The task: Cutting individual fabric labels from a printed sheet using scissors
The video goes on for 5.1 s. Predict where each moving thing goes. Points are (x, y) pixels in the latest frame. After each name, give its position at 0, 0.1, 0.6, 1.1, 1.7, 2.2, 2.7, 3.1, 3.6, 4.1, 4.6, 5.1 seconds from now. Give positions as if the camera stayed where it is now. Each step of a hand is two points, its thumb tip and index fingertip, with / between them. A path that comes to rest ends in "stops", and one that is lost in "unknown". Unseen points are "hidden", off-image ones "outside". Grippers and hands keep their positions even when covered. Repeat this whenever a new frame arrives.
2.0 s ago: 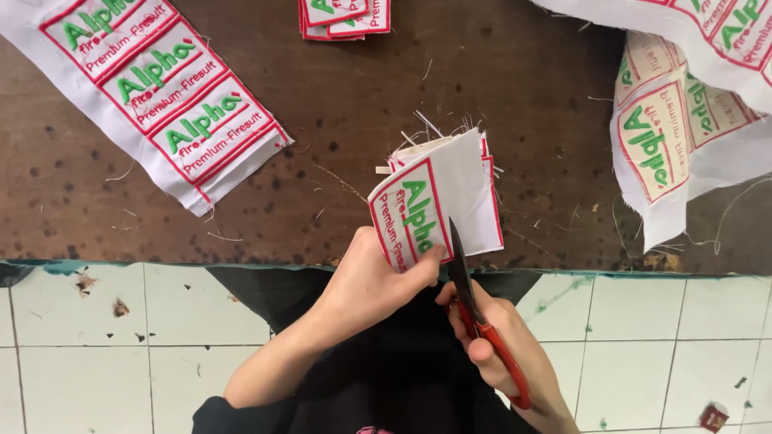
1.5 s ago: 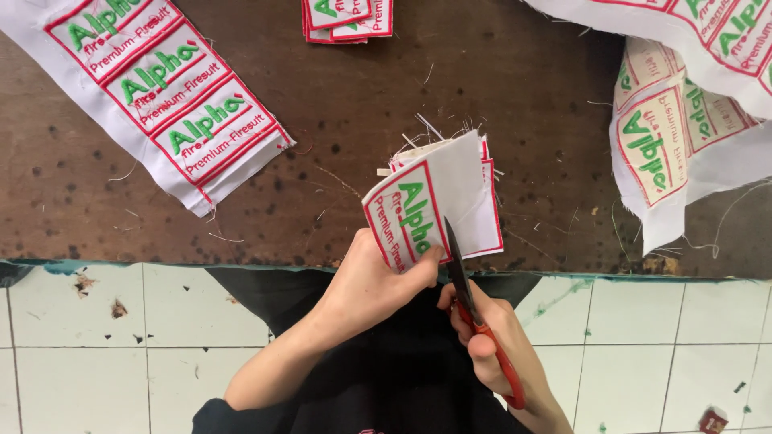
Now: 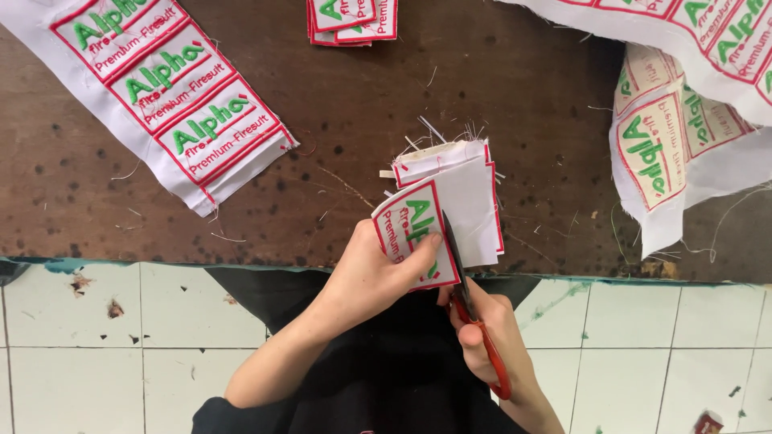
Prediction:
red-handled scissors: (470, 313) (470, 314) (472, 316) (473, 308) (475, 306) (478, 302) (481, 297) (501, 311) (539, 290) (508, 289) (461, 321) (462, 319)
embroidered Alpha label: (417, 236) (418, 237) (425, 249) (427, 255) (432, 262) (435, 259) (434, 260) (407, 263) (447, 311) (414, 283) (380, 253) (382, 257)
plain white fabric strip: (469, 215) (469, 215) (477, 228) (479, 233) (482, 235) (486, 232) (483, 228) (453, 176) stops
left hand: (435, 236)/(430, 255) (434, 236)/(431, 253) (443, 249)/(439, 264) (440, 231)/(423, 247) (444, 239)/(429, 253) (446, 222)/(424, 243) (444, 223)/(425, 244) (416, 250)/(408, 246) (444, 268)/(444, 294) (447, 283)/(461, 300) (431, 247)/(443, 250) (434, 250)/(429, 275)
right hand: (472, 333)/(444, 314) (469, 336)/(445, 314) (474, 335)/(424, 280) (473, 329)/(442, 311) (476, 325)/(442, 305) (473, 323)/(450, 309) (474, 312)/(447, 288) (512, 335)/(455, 303) (487, 299)/(491, 269) (465, 293)/(460, 269) (472, 351)/(421, 310) (465, 346)/(424, 307)

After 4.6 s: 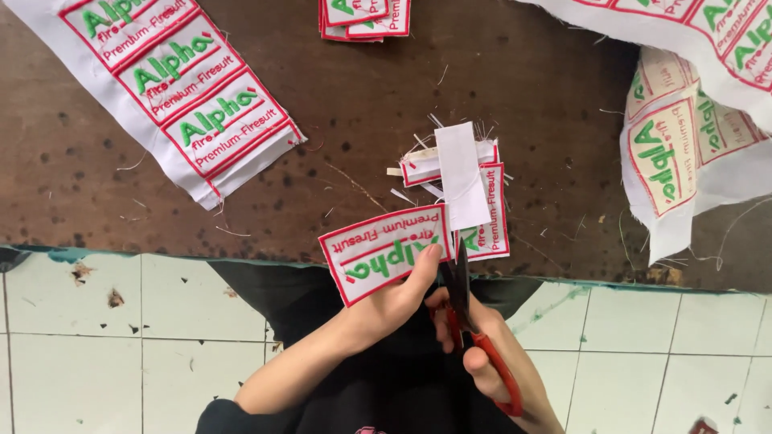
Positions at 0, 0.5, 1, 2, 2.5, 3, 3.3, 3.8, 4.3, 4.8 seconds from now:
red-handled scissors: (466, 323) (467, 321) (464, 315) (462, 315) (462, 311) (460, 309) (461, 310) (455, 305) (462, 313) (493, 310)
embroidered Alpha label: (386, 252) (387, 256) (383, 258) (385, 263) (388, 267) (389, 269) (393, 277) (404, 282) (403, 281) (422, 309)
left hand: (438, 248)/(449, 251) (440, 251)/(434, 275) (441, 250)/(436, 278) (446, 253)/(433, 282) (448, 262)/(453, 262) (434, 265)/(435, 264) (437, 259)/(431, 275) (433, 261)/(441, 268) (444, 284)/(455, 274) (435, 321)/(410, 316)
right hand: (478, 354)/(425, 310) (471, 349)/(428, 308) (475, 348)/(423, 295) (471, 347)/(419, 284) (468, 340)/(425, 289) (458, 336)/(430, 301) (458, 338)/(419, 276) (456, 346)/(421, 291) (467, 351)/(442, 334) (449, 317)/(451, 291)

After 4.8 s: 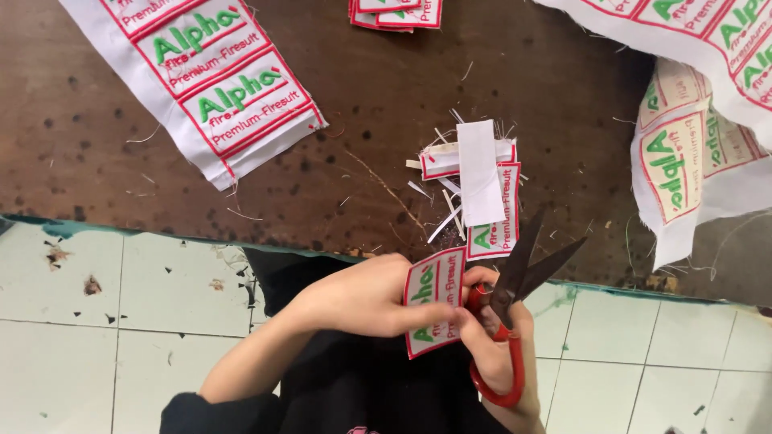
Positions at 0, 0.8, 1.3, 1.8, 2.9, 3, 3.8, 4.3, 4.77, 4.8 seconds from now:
red-handled scissors: (503, 306) (482, 334) (480, 336) (489, 326) (485, 320) (481, 318) (531, 317) (540, 313) stops
embroidered Alpha label: (434, 301) (404, 303) (409, 307) (408, 297) (412, 166) (412, 75) (442, 0) stops
plain white fabric strip: (480, 172) (480, 172) (480, 172) (480, 172) (480, 172) (480, 172) (483, 159) (461, 158) (444, 156) (444, 156)
left hand: (449, 313)/(422, 308) (437, 274)/(407, 285) (441, 268)/(394, 280) (440, 256)/(401, 275) (406, 112)/(384, 134) (406, 38)/(372, 62) (493, 236)/(510, 151) (441, 196)/(456, 167) (498, 203)/(507, 210) (501, 198)/(510, 207)
right hand: (459, 312)/(461, 286) (507, 372)/(446, 328) (497, 378)/(449, 336) (513, 369)/(451, 325) (498, 345)/(448, 315) (494, 348)/(446, 316) (545, 334)/(489, 306) (547, 327)/(498, 302) (537, 319)/(500, 304) (537, 319)/(500, 304)

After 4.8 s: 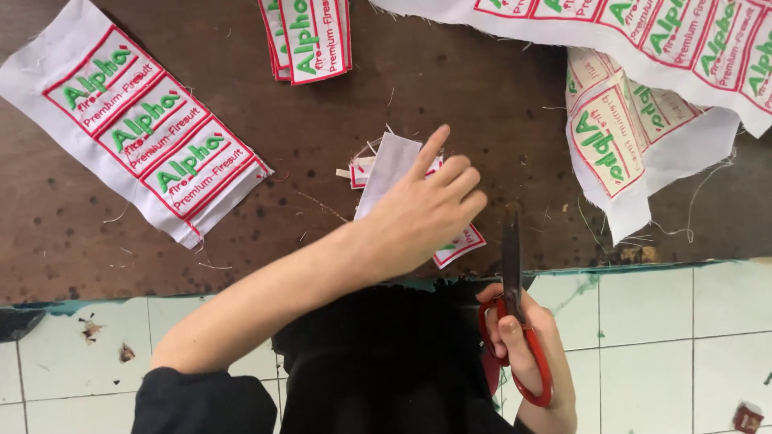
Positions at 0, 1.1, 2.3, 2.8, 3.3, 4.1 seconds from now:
red-handled scissors: (513, 309) (541, 311) (483, 283) (463, 327) stops
embroidered Alpha label: (448, 227) (447, 207) (415, 252) (387, 233) (398, 237) (392, 238)
left hand: (449, 203)/(460, 209) (407, 213)/(415, 218) (440, 275)/(443, 274) (418, 255)/(420, 270) (421, 258)/(403, 276) (416, 256)/(393, 279)
right hand: (503, 312)/(477, 303) (536, 320)/(509, 301) (453, 279)/(442, 276) (462, 343)/(428, 305) (465, 359)/(428, 311) (460, 343)/(441, 327)

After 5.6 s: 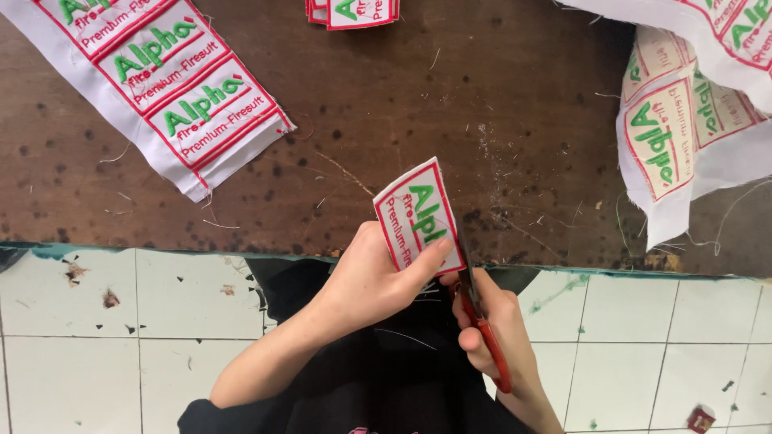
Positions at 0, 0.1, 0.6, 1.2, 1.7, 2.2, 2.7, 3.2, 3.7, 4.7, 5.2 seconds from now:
embroidered Alpha label: (420, 223) (423, 228) (425, 236) (426, 245) (431, 258) (433, 264) (433, 265) (433, 274) (434, 283) (394, 260) (395, 254)
left hand: (446, 242)/(435, 273) (442, 244)/(420, 270) (444, 254)/(421, 283) (449, 262)/(424, 280) (449, 248)/(428, 265) (451, 257)/(430, 274) (444, 243)/(414, 265) (443, 253)/(414, 273) (448, 262)/(414, 280) (421, 246)/(380, 250) (421, 239)/(380, 236)
right hand: (475, 341)/(443, 288) (479, 341)/(434, 283) (478, 336)/(439, 304) (478, 339)/(432, 279) (479, 345)/(427, 272) (482, 344)/(425, 285) (479, 342)/(436, 309) (477, 339)/(428, 292) (482, 347)/(429, 289) (503, 357)/(432, 310) (497, 350)/(441, 315)

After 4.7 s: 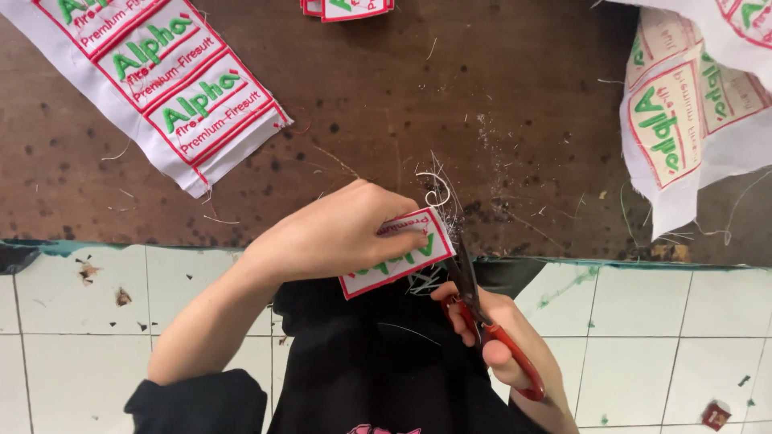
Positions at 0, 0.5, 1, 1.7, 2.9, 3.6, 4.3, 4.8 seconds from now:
red-handled scissors: (478, 316) (480, 312) (472, 311) (472, 301) (471, 297) (471, 294) (476, 294) (489, 281)
embroidered Alpha label: (393, 252) (394, 246) (390, 246) (397, 246) (404, 253) (409, 256) (410, 261) (430, 285)
left hand: (420, 237)/(378, 241) (420, 230)/(378, 228) (421, 225)/(381, 228) (429, 216)/(386, 222) (440, 216)/(395, 232) (443, 224)/(405, 241) (442, 228)/(410, 244) (449, 249)/(443, 254)
right hand: (503, 347)/(433, 303) (496, 340)/(443, 307) (483, 333)/(442, 307) (477, 329)/(441, 299) (476, 323)/(437, 292) (476, 323)/(436, 286) (486, 326)/(462, 311) (457, 277)/(464, 301)

